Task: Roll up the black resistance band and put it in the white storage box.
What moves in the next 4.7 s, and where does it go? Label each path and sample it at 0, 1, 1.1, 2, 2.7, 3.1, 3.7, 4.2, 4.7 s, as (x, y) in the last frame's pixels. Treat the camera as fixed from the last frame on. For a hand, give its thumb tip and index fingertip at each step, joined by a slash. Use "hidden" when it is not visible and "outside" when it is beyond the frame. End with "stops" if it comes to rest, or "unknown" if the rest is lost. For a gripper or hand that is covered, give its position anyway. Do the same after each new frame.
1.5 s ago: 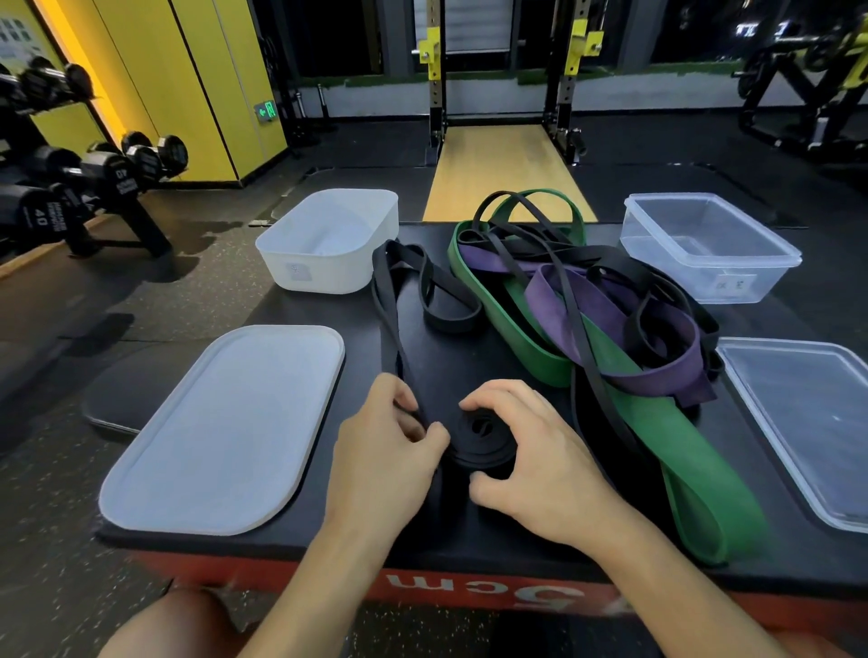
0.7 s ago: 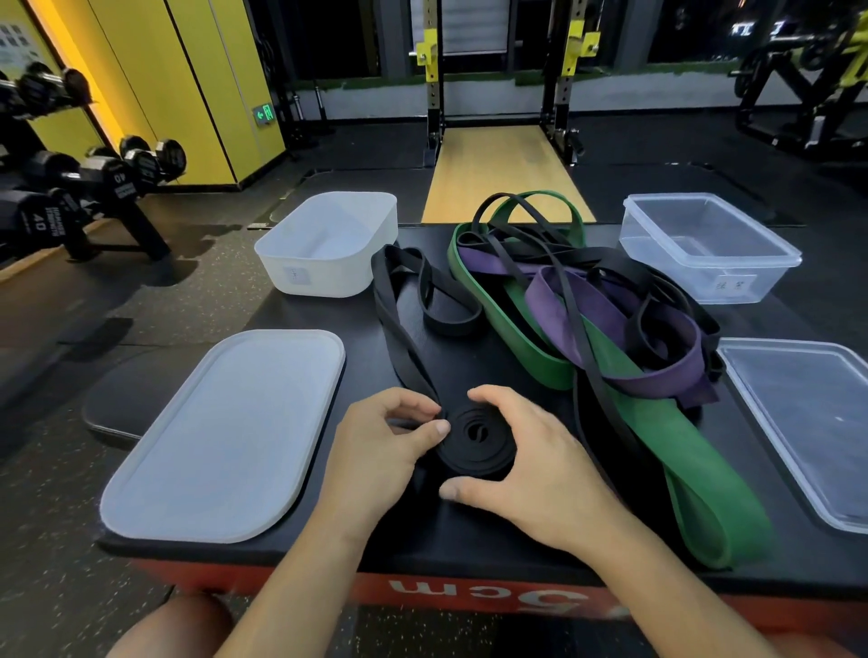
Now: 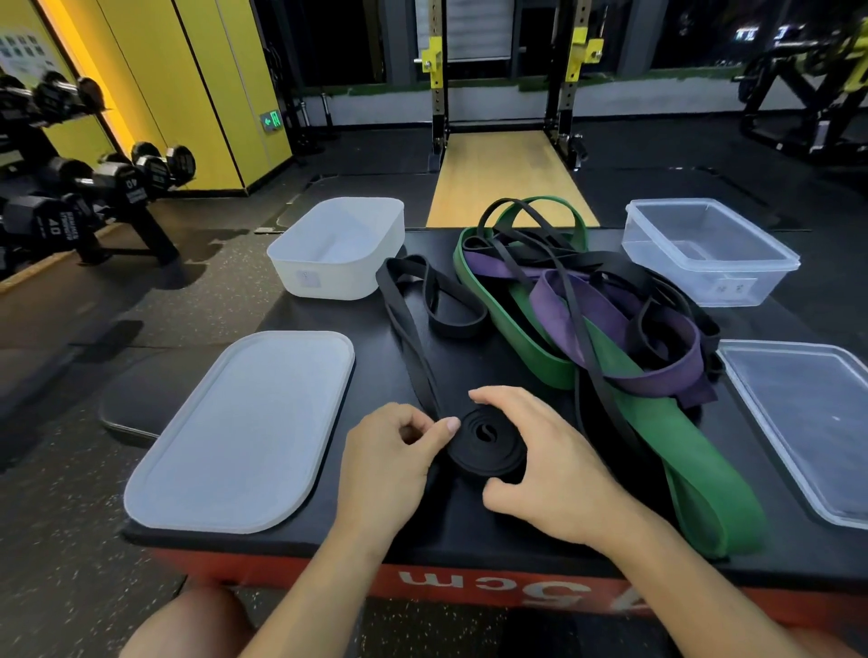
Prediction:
black resistance band: (484, 438) (477, 441) (478, 442) (474, 439) (478, 447) (471, 454) stops
left hand: (453, 417)/(437, 440) (441, 416)/(439, 428) (440, 418)/(437, 434) (440, 417)/(440, 384) (448, 424)/(431, 417) (433, 438)/(462, 414) (452, 407)/(448, 388) (441, 395)/(430, 372) (403, 372)/(403, 355)
right hand: (487, 485)/(468, 394) (469, 492)/(470, 386) (472, 493)/(471, 389) (446, 492)/(466, 395) (489, 495)/(463, 413) (486, 489)/(442, 415) stops

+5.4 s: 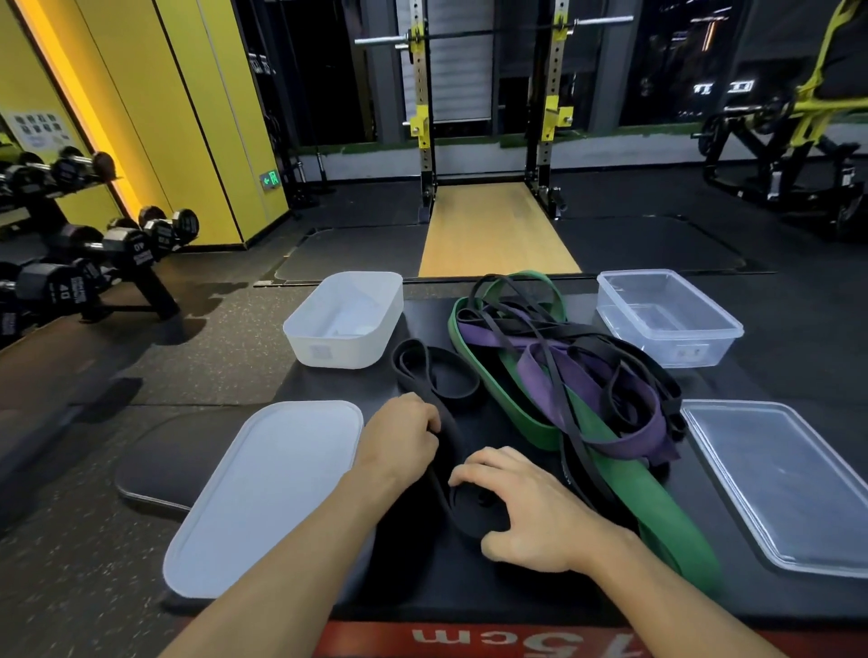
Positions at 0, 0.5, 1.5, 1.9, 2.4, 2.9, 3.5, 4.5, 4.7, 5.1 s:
left hand: (417, 432)/(434, 432) (418, 415)/(427, 374) (462, 488)/(444, 517) (454, 478)/(441, 511) (460, 485)/(445, 485) (452, 480)/(438, 512) (450, 481)/(447, 501) (460, 487)/(450, 474) (457, 483)/(454, 484) (460, 498)/(454, 489)
right hand: (488, 540)/(450, 483) (480, 528)/(448, 469) (448, 529)/(467, 449) (468, 536)/(465, 456) (455, 541)/(489, 455) (478, 550)/(471, 451) (462, 539)/(481, 454) (458, 534)/(491, 456) (473, 543)/(490, 451) (486, 556)/(472, 454)

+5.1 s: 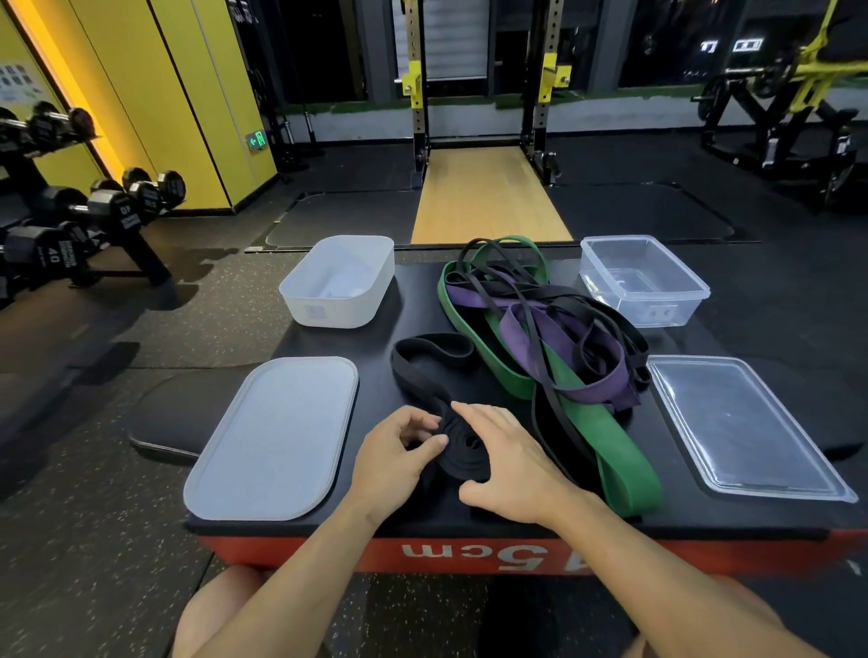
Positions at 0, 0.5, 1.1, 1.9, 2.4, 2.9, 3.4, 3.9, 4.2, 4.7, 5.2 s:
left hand: (443, 438)/(439, 430) (438, 433)/(444, 420) (436, 436)/(434, 413) (446, 437)/(446, 430) (434, 426)/(427, 428) (435, 426)/(439, 410) (437, 429)/(449, 400) (446, 423)/(451, 421) (445, 425)/(446, 413) (441, 419)/(441, 411) (444, 422)/(443, 404)
right hand: (465, 484)/(455, 401) (435, 483)/(464, 410) (446, 481)/(460, 414) (444, 476)/(468, 402) (463, 484)/(454, 418) (463, 484)/(453, 420) (466, 482)/(451, 419) (464, 474)/(446, 408) (440, 478)/(468, 398) (464, 478)/(465, 397) (440, 470)/(484, 394)

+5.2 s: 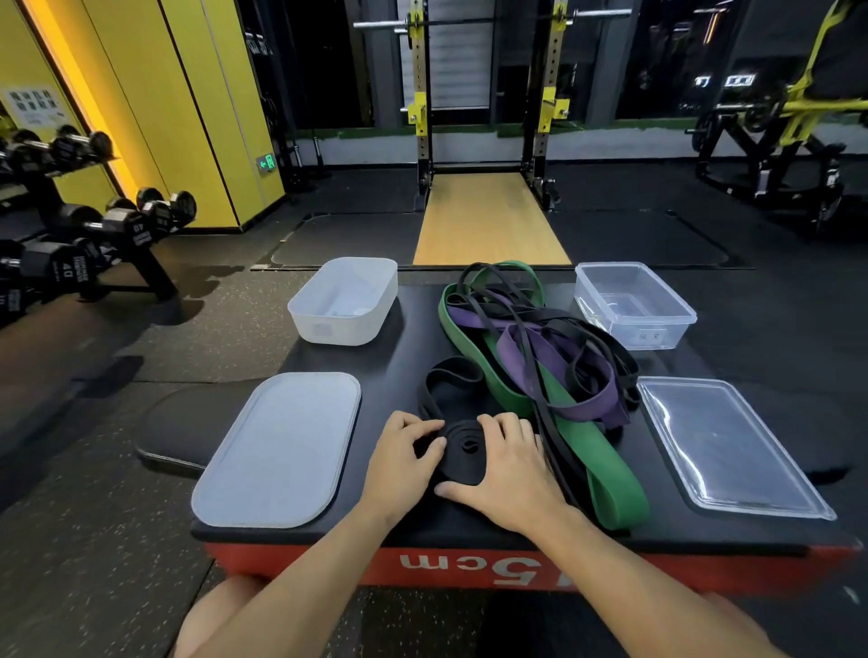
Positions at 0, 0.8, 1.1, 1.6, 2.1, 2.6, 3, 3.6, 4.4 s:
black resistance band: (462, 450) (463, 456) (461, 456) (464, 458) (463, 457) (460, 459) (458, 457) (451, 456) (444, 455)
left hand: (442, 436)/(441, 419) (444, 416)/(434, 428) (442, 416)/(434, 428) (440, 407)/(430, 422) (453, 417)/(446, 397) (439, 428)/(450, 422) (433, 428)/(445, 419) (424, 425)/(436, 414) (408, 436)/(429, 409)
right hand: (437, 482)/(481, 410) (460, 491)/(464, 416) (459, 491)/(460, 416) (458, 492)/(458, 417) (461, 494)/(462, 422) (451, 493)/(458, 423) (439, 486)/(465, 420) (436, 494)/(451, 426) (440, 496)/(446, 428)

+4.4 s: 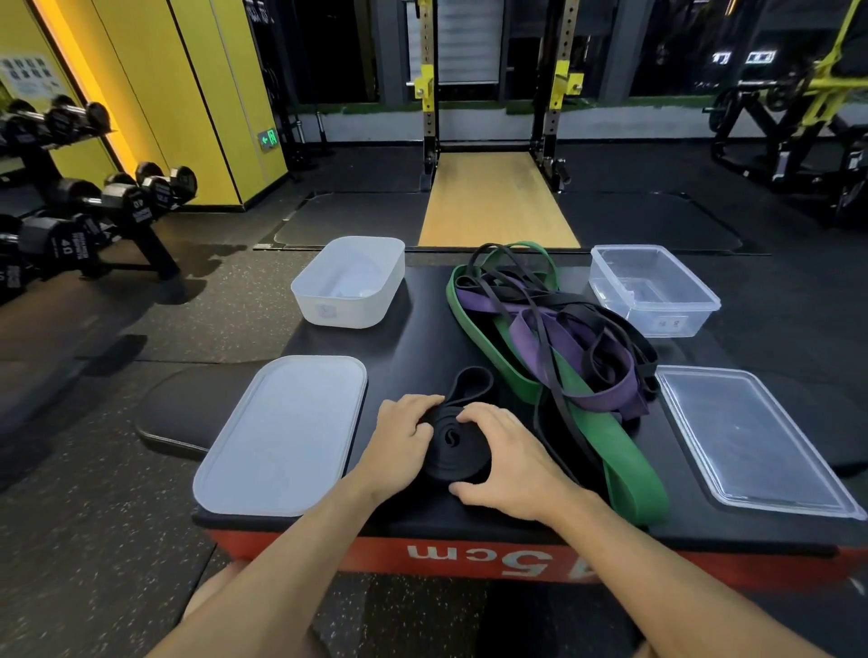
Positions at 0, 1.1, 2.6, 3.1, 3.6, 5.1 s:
black resistance band: (454, 444) (459, 440) (460, 441) (453, 439) (436, 428) (347, 271)
left hand: (417, 424)/(438, 396) (449, 436)/(450, 406) (454, 489)/(467, 400) (446, 499)/(460, 393) (446, 475)/(442, 383) (378, 294)/(354, 295)
right hand: (451, 486)/(457, 417) (439, 503)/(461, 383) (455, 482)/(468, 396) (457, 483)/(467, 398) (457, 467)/(453, 400) (384, 299)/(374, 294)

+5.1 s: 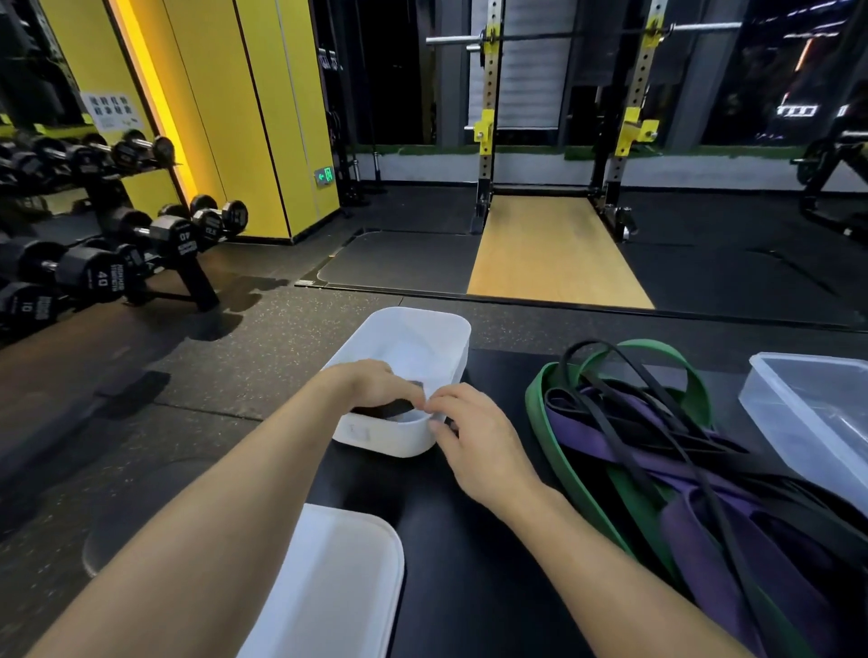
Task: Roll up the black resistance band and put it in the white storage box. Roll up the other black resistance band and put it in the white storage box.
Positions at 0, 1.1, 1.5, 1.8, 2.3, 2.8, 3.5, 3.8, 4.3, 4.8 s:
black resistance band: (387, 407) (413, 397) (412, 400) (409, 400) (399, 426) stops
black resistance band: (705, 449) (705, 449) (705, 449) (705, 449) (705, 449) (756, 487) (663, 440) (648, 431) (653, 423) (693, 378)
green resistance band: (637, 516) (637, 516) (637, 516) (637, 516) (637, 516) (628, 587) outside outside stops
purple resistance band: (692, 529) (692, 529) (692, 529) (692, 529) (692, 529) (686, 594) (686, 563) (654, 554) (671, 575) (687, 588)
left hand: (428, 408)/(393, 396) (431, 410)/(387, 396) (421, 414)/(392, 397) (431, 417)/(394, 392) (422, 386)/(412, 379) (584, 471)/(583, 451) (712, 530)/(635, 452) (641, 536)/(657, 453) (664, 516)/(647, 493) (659, 508)/(609, 462)
right hand: (438, 421)/(423, 410) (434, 419)/(431, 421) (431, 422)/(431, 427) (431, 421)/(425, 419) (453, 443)/(446, 417) (630, 453)/(626, 443) (736, 479)/(721, 438) (698, 443)/(753, 519) (736, 438)/(747, 480) (834, 353)/(793, 370)

